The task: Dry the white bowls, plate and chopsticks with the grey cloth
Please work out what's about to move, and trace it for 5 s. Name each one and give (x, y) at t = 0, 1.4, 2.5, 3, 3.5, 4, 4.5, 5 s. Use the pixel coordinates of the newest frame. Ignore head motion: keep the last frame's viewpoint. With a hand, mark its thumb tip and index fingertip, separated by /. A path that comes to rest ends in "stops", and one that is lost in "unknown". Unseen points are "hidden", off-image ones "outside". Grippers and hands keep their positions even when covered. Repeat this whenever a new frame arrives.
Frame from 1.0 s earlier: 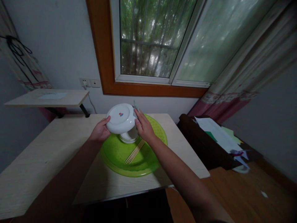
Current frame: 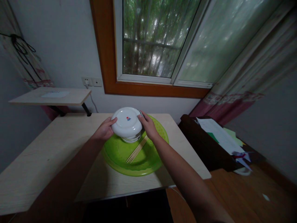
grey cloth: (142, 118) (133, 113) (145, 128) (144, 131) (140, 114) (131, 115) (131, 120) (134, 118)
left hand: (119, 119)/(122, 115) (116, 119)/(117, 116) (115, 116)/(115, 116) (114, 116)/(116, 116) (114, 117)/(116, 115) (116, 118)/(118, 115) (115, 117)/(117, 115) (114, 117)/(115, 114)
right hand: (139, 116)/(138, 111) (128, 128)/(124, 117) (143, 116)/(141, 117) (143, 116)/(141, 116) (145, 115)/(143, 110) (125, 128)/(124, 116) (125, 132)/(120, 126) (132, 123)/(130, 118)

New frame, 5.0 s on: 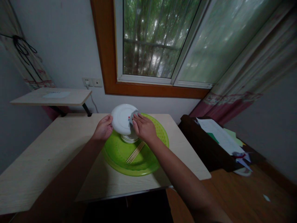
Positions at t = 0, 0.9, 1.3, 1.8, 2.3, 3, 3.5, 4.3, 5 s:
white plate: (124, 119) (126, 119) (128, 117) (133, 120) (126, 117) (129, 125) (126, 121) (129, 124) (131, 125)
grey cloth: (134, 118) (131, 117) (132, 116) (127, 118) (137, 125) (140, 127) (137, 125) (140, 129) (141, 125)
left hand: (114, 117)/(115, 115) (117, 119)/(117, 116) (120, 123)/(121, 118) (121, 125)/(124, 119) (114, 119)/(116, 114) (124, 124)/(124, 116) (121, 123)/(116, 116) (123, 122)/(121, 116) (128, 126)/(126, 117)
right hand: (132, 123)/(130, 118) (133, 122)/(135, 108) (135, 122)/(137, 107) (131, 125)/(129, 111) (136, 118)/(142, 108) (138, 118)/(140, 110) (137, 118)/(139, 107) (142, 116)/(139, 112) (139, 109)/(136, 109)

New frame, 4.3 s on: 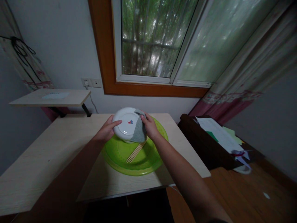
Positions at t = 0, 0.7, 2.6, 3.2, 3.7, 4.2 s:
white plate: (128, 123) (130, 125) (128, 126) (130, 129) (126, 121) (124, 118)
grey cloth: (139, 129) (140, 124) hidden (126, 118) (138, 123) (134, 128)
left hand: (122, 121)/(120, 116) (127, 126)/(126, 117) (124, 120)/(122, 117) (130, 126)/(126, 118) (123, 120)/(116, 117) (123, 118)/(119, 113)
right hand: (141, 116)/(139, 112) (138, 109)/(135, 108) unknown

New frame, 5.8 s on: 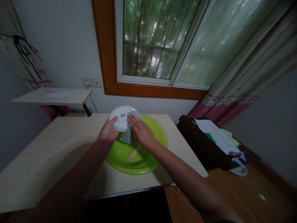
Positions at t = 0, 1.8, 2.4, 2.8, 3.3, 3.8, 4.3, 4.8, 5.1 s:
white plate: (123, 118) (127, 119) (131, 114) (125, 120) (127, 124) stops
grey cloth: (131, 128) (136, 133) (143, 132) (132, 125) (140, 125) (127, 119) (134, 118) (124, 127) (131, 114)
left hand: (118, 115)/(123, 113) (116, 117)/(118, 113) (119, 117)/(122, 116) (115, 116)/(121, 115) (118, 119)/(123, 117) (118, 118)/(123, 117) (119, 120)/(122, 116) (121, 120)/(124, 119) (119, 120)/(122, 117)
right hand: (131, 128)/(127, 118) (142, 118)/(138, 116) (140, 119)/(141, 118) (136, 131)/(131, 131) (140, 111)/(139, 112) (126, 130)/(122, 128) (135, 124)/(132, 123) (124, 128)/(116, 126) (131, 122)/(128, 118)

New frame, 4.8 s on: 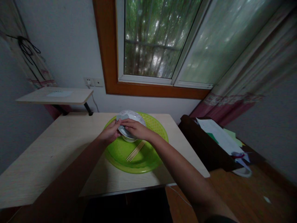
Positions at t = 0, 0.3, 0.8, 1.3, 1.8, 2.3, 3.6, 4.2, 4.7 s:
white plate: (130, 124) (128, 124) (129, 123) (128, 123) (126, 120) (118, 117) (116, 116) stops
grey cloth: (125, 126) (132, 113) (127, 128) (136, 114) (141, 132) (147, 149) stops
stack of white bowls: (130, 139) (130, 139) (130, 139) (130, 139) (130, 139) (130, 139) (131, 130) (129, 132) (127, 133)
left hand: (122, 119)/(125, 118) (120, 119)/(123, 116) (121, 119)/(125, 117) (121, 119)/(123, 116) (117, 117)/(120, 115) (107, 115)/(111, 113) (105, 117)/(107, 112) (109, 116)/(108, 113) (109, 116)/(106, 113)
right hand: (125, 127)/(117, 125) (133, 121)/(130, 117) (132, 132)/(122, 134) (135, 121)/(131, 118) (143, 130)/(143, 137) (145, 127)/(147, 131) (137, 135)/(134, 132) (134, 136)/(132, 135) (133, 138)/(129, 132)

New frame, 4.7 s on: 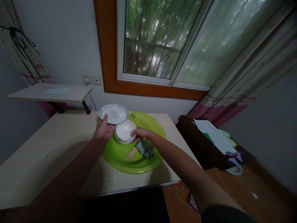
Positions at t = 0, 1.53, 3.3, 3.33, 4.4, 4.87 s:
white plate: (114, 114) (117, 116) (127, 136) stops
stack of white bowls: (126, 132) (137, 133) (131, 127) stops
left hand: (108, 115)/(105, 111) (112, 117)/(110, 113) (126, 119)/(126, 122) (126, 118)/(126, 121) unknown
right hand: (132, 137)/(128, 131) (139, 133)/(135, 130) (136, 129)/(133, 123) (135, 129)/(132, 123) (137, 123)/(138, 124) unknown

